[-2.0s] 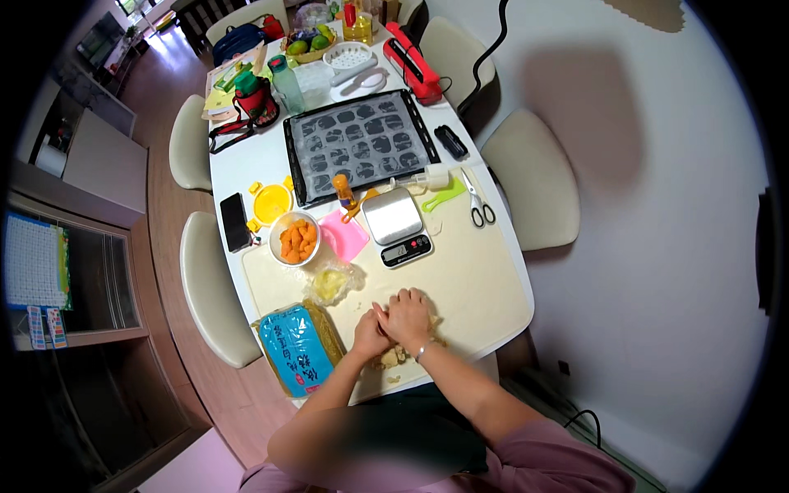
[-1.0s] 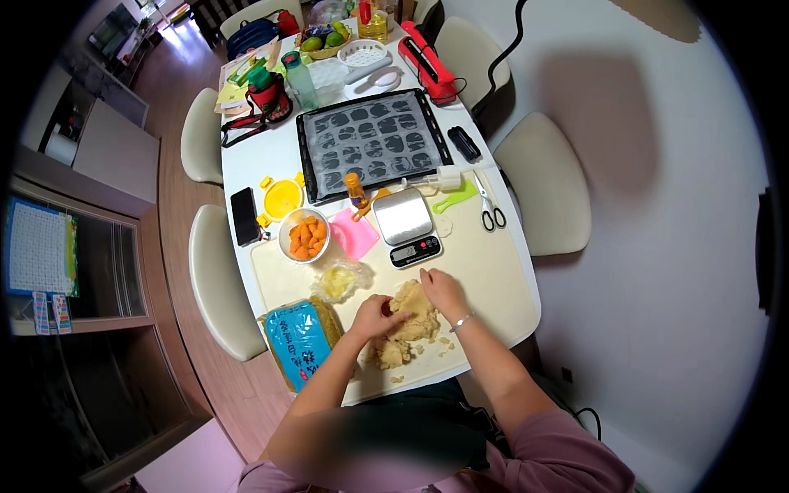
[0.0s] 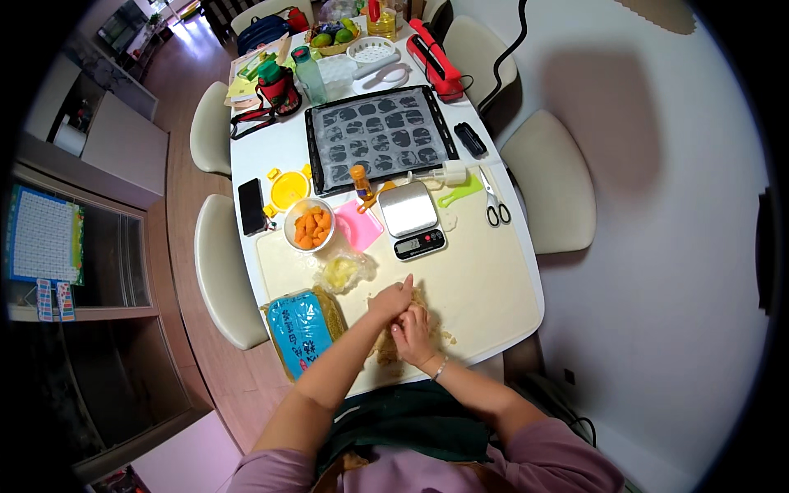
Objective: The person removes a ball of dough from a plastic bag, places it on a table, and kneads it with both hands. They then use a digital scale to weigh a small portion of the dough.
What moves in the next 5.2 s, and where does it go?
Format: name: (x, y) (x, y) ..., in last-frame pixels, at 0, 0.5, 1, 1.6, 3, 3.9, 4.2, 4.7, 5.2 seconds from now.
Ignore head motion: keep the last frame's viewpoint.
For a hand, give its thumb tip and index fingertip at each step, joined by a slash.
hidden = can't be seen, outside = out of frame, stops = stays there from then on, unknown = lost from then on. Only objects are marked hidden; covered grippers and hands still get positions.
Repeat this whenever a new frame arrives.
pale yellow crumbly dough: (397, 330) (406, 337) (403, 337) (395, 325) (401, 341) (397, 333) (411, 346) (408, 343) (404, 327)
left hand: (411, 275)/(402, 291) (409, 297)/(407, 299) (410, 292)/(408, 297) (411, 294)/(405, 288) (388, 299)/(396, 309) (415, 281)/(406, 310) (422, 309)/(409, 325) (408, 307)/(408, 315) (408, 283)/(404, 290)
right hand: (394, 322)/(398, 320) (416, 296)/(409, 291) (415, 291)/(417, 300) (407, 330)/(406, 288) (399, 301)/(404, 311) (414, 327)/(405, 307) (423, 330)/(420, 306) (416, 299)/(419, 310) (414, 281)/(416, 289)

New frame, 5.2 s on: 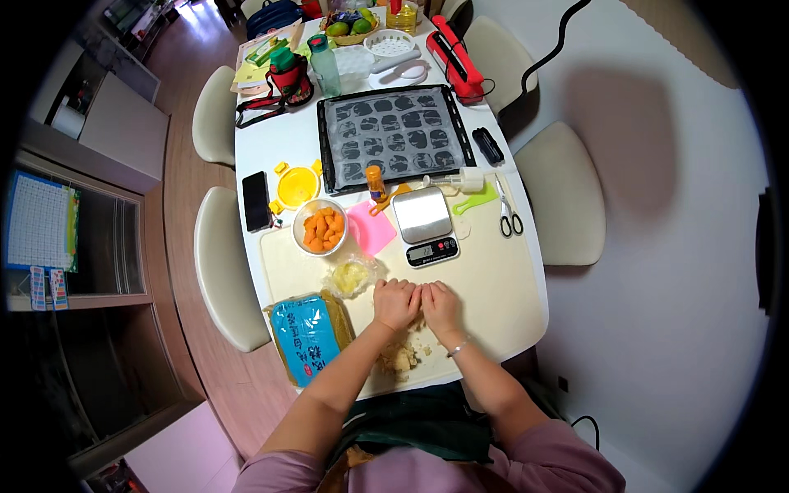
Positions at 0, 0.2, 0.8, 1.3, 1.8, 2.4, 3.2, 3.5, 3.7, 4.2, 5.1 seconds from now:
pale yellow crumbly dough: (412, 335) (416, 334) (408, 350) (408, 336) (414, 322) (416, 320) (416, 319) (416, 323) (415, 320) (413, 322) (431, 330)
left hand: (419, 291)/(413, 297) (416, 305)/(410, 309) (412, 312)/(407, 313) (411, 301)/(407, 301) (375, 338)/(369, 317) (398, 305)/(407, 296) (404, 310)/(402, 293) (400, 313)/(399, 306) (398, 307)/(397, 299) (370, 322)/(367, 314) (426, 298)/(429, 314)
right hand: (425, 290)/(426, 297) (424, 306)/(429, 312) (412, 320)/(417, 317) (412, 307)/(418, 307) (395, 379)/(393, 366) (405, 334)/(404, 319) (403, 299)/(408, 308) (403, 299)/(408, 307) (400, 291)/(406, 299) (386, 325)/(391, 295) (433, 299)/(429, 284)

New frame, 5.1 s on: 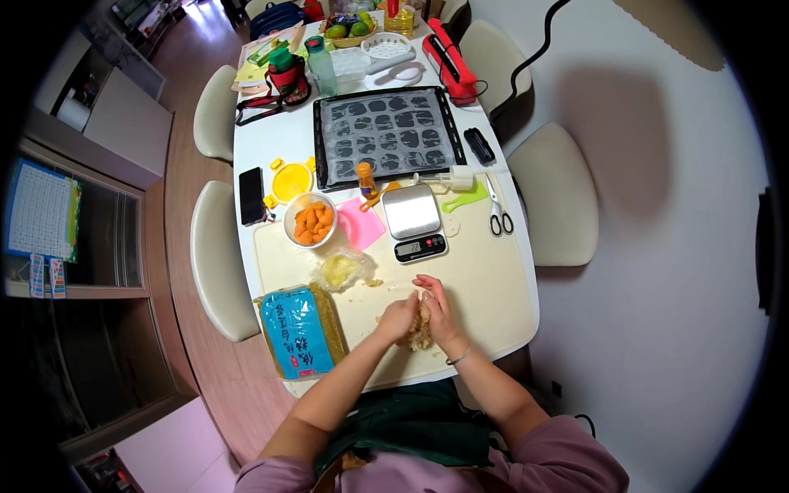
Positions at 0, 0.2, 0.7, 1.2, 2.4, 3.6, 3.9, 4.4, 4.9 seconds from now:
pale yellow crumbly dough: (419, 325) (419, 334) (419, 333) (417, 328) (411, 330) (411, 318) (404, 309) (415, 327) (406, 338)
left hand: (416, 293)/(419, 311) (424, 303)/(416, 309) (413, 299)/(412, 296) (413, 290)/(412, 287) (401, 307)/(399, 292) (403, 329)/(411, 287) (401, 324)/(400, 293) (400, 325)/(404, 307) (398, 304)/(400, 313)
right hand: (422, 293)/(419, 279) (443, 285)/(426, 280) (424, 309)/(429, 300) (428, 305)/(435, 303) (407, 298)/(412, 300) (415, 321)/(416, 296) (411, 314)/(409, 293) (410, 287)/(412, 302) (407, 314)/(404, 308)

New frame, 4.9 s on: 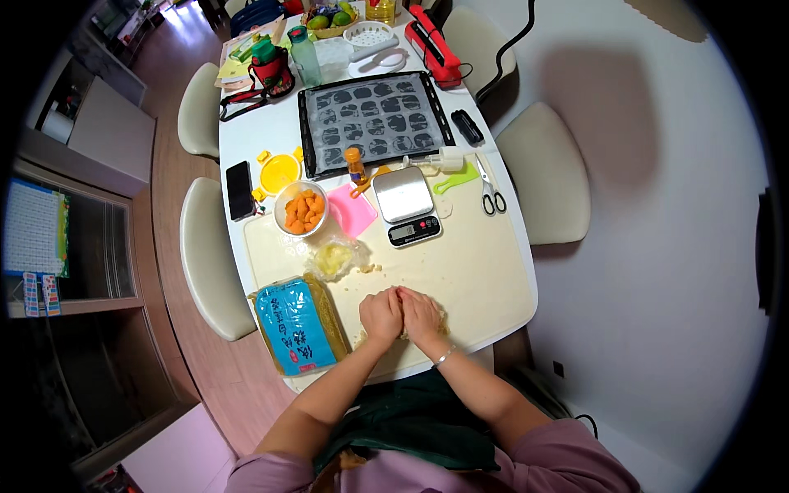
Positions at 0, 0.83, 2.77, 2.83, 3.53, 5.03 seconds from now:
left hand: (393, 291)/(396, 300) (393, 302)/(393, 303) (408, 322)/(406, 313) (408, 321)/(406, 314) (407, 296)/(403, 301) (405, 299)/(399, 305)
right hand: (403, 301)/(400, 295) (397, 301)/(401, 301) (405, 308)/(410, 306) (406, 310)/(411, 309) (410, 280)/(413, 286) (403, 295)/(408, 302)

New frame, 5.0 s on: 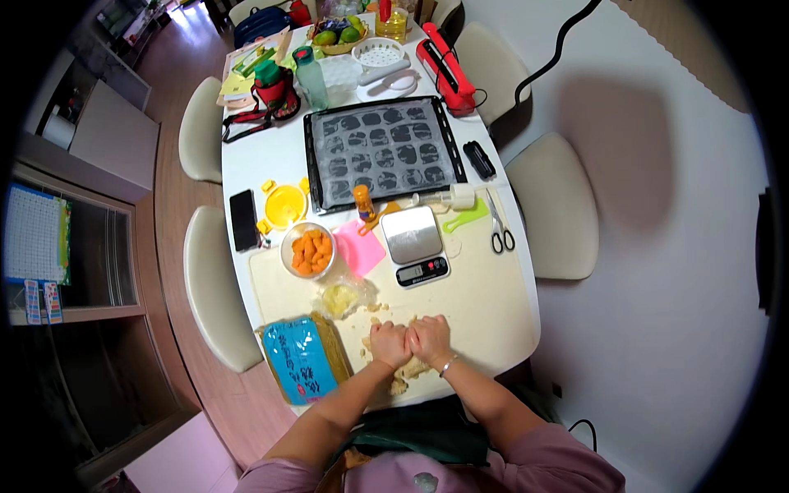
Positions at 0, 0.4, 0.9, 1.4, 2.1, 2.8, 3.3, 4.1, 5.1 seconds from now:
pale yellow crumbly dough: (412, 361) (419, 356) (399, 347) (407, 336) (402, 346) (406, 361) (408, 361) (416, 339) (421, 345)
left hand: (412, 334)/(406, 340) (411, 311)/(412, 330) (383, 324)/(380, 319) (405, 335)/(387, 321) (393, 323)/(391, 323) (409, 335)/(409, 334) (413, 343)/(415, 339) (413, 328)/(412, 312) (381, 334)/(383, 316)
right hand: (410, 332)/(415, 338) (421, 321)/(426, 332) (406, 310)/(403, 314) (417, 317)/(411, 320) (405, 307)/(409, 319) (411, 355)/(416, 334) (410, 351)/(414, 345) (408, 353)/(428, 328) (428, 359)/(432, 329)

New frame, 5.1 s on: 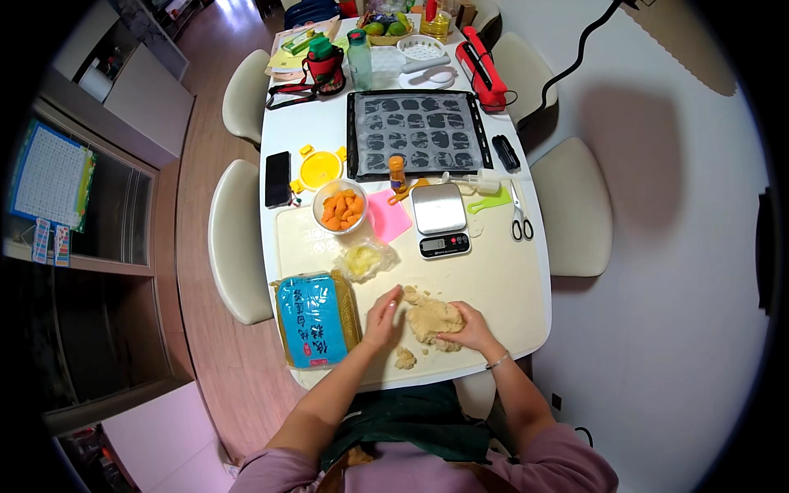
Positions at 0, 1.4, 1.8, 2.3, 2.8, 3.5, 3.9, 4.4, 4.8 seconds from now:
pale yellow crumbly dough: (433, 320) (417, 329) (419, 325) (423, 319) (435, 335) (419, 331) (416, 336) stops
left hand: (394, 304)/(398, 287) (408, 309)/(410, 311) (415, 308)/(412, 308) (417, 300)/(408, 304) (438, 312)/(426, 316) (399, 311)/(398, 290) (390, 304)/(385, 291) (410, 324)/(404, 311) (402, 321)/(397, 311)
right hand: (437, 335)/(445, 305) (416, 307)/(420, 311) (423, 300)/(425, 307) (442, 293)/(443, 300) (462, 306)/(451, 327) (387, 312)/(395, 308) (388, 298)/(393, 297) (400, 312)/(404, 315) (393, 306)/(398, 312)

